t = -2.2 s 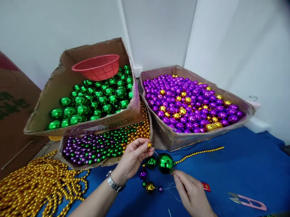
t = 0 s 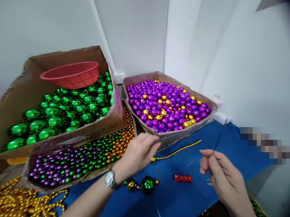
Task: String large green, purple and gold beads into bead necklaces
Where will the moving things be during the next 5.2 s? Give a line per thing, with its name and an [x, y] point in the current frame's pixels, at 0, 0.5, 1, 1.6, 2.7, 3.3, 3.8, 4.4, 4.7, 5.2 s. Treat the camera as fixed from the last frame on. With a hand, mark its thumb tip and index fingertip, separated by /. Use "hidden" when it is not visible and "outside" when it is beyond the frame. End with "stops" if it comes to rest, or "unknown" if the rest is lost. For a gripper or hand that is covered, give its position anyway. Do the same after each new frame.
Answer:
long needle with white thread: [219, 139] [185, 142] [156, 162] [157, 167] [156, 176] [155, 177] [156, 177] [154, 178] [147, 174] [144, 173]
large purple bead: hidden hidden [139, 146] [144, 157] [140, 167] [139, 168] [139, 169] [138, 169] [149, 178] [151, 179]
left hand: [159, 147]/[160, 142] [158, 116]/[159, 111] [138, 145]/[141, 139] [147, 161]/[145, 148] [144, 171]/[142, 160] [144, 175]/[140, 161] [143, 175]/[140, 162] [141, 175]/[139, 162] [147, 186]/[147, 166] [122, 141]/[121, 139]
right hand: [211, 160]/[202, 153] [189, 164]/[181, 157] [172, 180]/[165, 173] [170, 179]/[163, 173] [165, 187]/[159, 183] [166, 188]/[159, 184] [166, 189]/[159, 184] [165, 190]/[158, 185] [163, 189]/[157, 186] [162, 190]/[155, 185]

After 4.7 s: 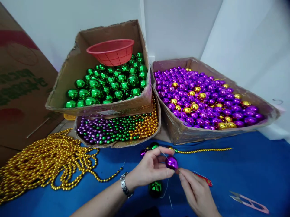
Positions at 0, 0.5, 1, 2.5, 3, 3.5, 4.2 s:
long needle with white thread: [167, 159] [164, 157] [166, 150] [182, 147] [169, 149] [167, 150] [169, 153]
large purple bead: [171, 163] [171, 165] [172, 159] [190, 161] [178, 161] [176, 161] [178, 163]
small green bead: hidden hidden [153, 132] [186, 152] [172, 152] [170, 153] [171, 156]
large gold bead: hidden hidden hidden [189, 108] [160, 137] [161, 140] [164, 146]
left hand: [172, 171]/[172, 152] [144, 122]/[143, 120] [152, 132]/[154, 129] [193, 109]/[193, 103] [164, 142]/[162, 132] [163, 146]/[167, 134] [167, 152]/[163, 135]
right hand: [183, 178]/[176, 173] [181, 178]/[175, 172] [182, 173]/[176, 169] [198, 173]/[191, 168] [188, 173]/[181, 170] [187, 173]/[180, 168] [187, 172]/[183, 158]

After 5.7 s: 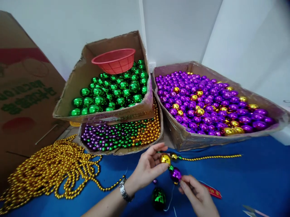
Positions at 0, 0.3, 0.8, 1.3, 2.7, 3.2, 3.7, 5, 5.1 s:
long needle with white thread: [169, 165] [176, 165] [176, 165] [169, 161] [167, 163] [183, 176] [199, 165] [276, 160] [266, 154]
large green bead: [159, 198] [159, 198] [159, 198] [159, 198] [159, 198] [159, 198] [159, 198] [131, 172] [134, 173]
large purple bead: [175, 175] [180, 173] [181, 173] [174, 171] [174, 175] [186, 183] [188, 176] hidden hidden
small green bead: [171, 168] [177, 167] [178, 167] [170, 164] [168, 166] [183, 177] hidden hidden hidden
large gold bead: [165, 160] [173, 159] [173, 158] [165, 155] [162, 158] [179, 171] hidden [160, 179] [165, 180]
small purple bead: hidden hidden hidden [144, 141] [155, 147] [176, 166] hidden [167, 179] [168, 181]
left hand: [167, 165]/[165, 145] [137, 137]/[140, 133] [123, 133]/[125, 133] [143, 139]/[145, 135] [155, 145]/[155, 144] [178, 166]/[177, 165] [205, 163]/[205, 164] [158, 182]/[159, 175] [166, 190]/[168, 173]
right hand: [181, 183]/[178, 184] [184, 182]/[181, 183] [185, 182]/[182, 183] [184, 181]/[181, 184] [186, 183]/[182, 188] [193, 185]/[189, 181] [198, 176]/[191, 167] [258, 174]/[250, 166] [254, 174]/[245, 165]

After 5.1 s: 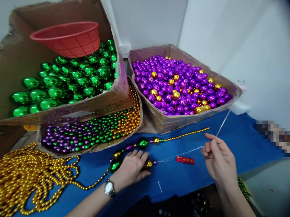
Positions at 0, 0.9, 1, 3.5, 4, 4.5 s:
long needle with white thread: [223, 124] [233, 120] [219, 123] hidden hidden hidden
large green bead: [115, 166] [117, 175] [117, 175] hidden hidden hidden
large purple bead: hidden hidden hidden [121, 150] [105, 159] [96, 163]
left hand: [150, 172]/[150, 157] [162, 136]/[163, 133] [161, 114]/[162, 112] [117, 148]/[120, 139] [97, 157]/[106, 146] [89, 161]/[100, 150]
right hand: [215, 141]/[209, 135] [220, 142]/[210, 137] [211, 145]/[201, 140] unknown

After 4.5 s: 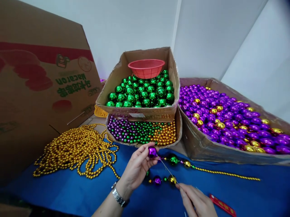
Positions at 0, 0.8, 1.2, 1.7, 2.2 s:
long needle with white thread: hidden [169, 170] [176, 172] [185, 172] [181, 163]
large purple bead: [152, 153] [158, 156] [165, 154] [176, 153] [173, 146]
left hand: [150, 148]/[155, 144] [160, 157]/[160, 146] [166, 153]/[167, 148] [177, 152]/[178, 147] [174, 146]/[175, 141]

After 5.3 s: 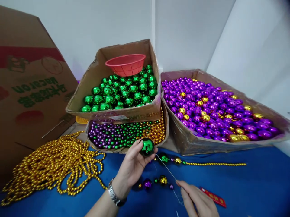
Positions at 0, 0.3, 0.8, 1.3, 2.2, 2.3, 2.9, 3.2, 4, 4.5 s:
long needle with white thread: [166, 168] [163, 171] [167, 172] [163, 161] [168, 157] [167, 157] [169, 159] [169, 159] [180, 167] [180, 167]
large green bead: [147, 146] [145, 149] [156, 158] [169, 170] [175, 168] [174, 168] [175, 166] [176, 167] [181, 172] [182, 172]
small gold bead: hidden hidden hidden hidden [152, 134] [154, 138] [159, 145] [160, 148] [171, 157] [179, 164]
left hand: [145, 144]/[146, 140] [144, 146]/[145, 141] [161, 168]/[154, 145] [158, 165]/[159, 149] [153, 137]/[155, 134] [153, 138]/[155, 135] [160, 146]/[160, 142] [162, 149]/[165, 147] [179, 163]/[176, 162] [177, 159]/[176, 160]
right hand: [184, 195]/[176, 184] [182, 194]/[173, 183] [178, 188]/[172, 182] [181, 188]/[176, 182] [187, 186]/[181, 181] [185, 185]/[180, 180] [188, 185]/[181, 179] [190, 188]/[184, 180] [192, 187]/[187, 187] [194, 183]/[189, 180]

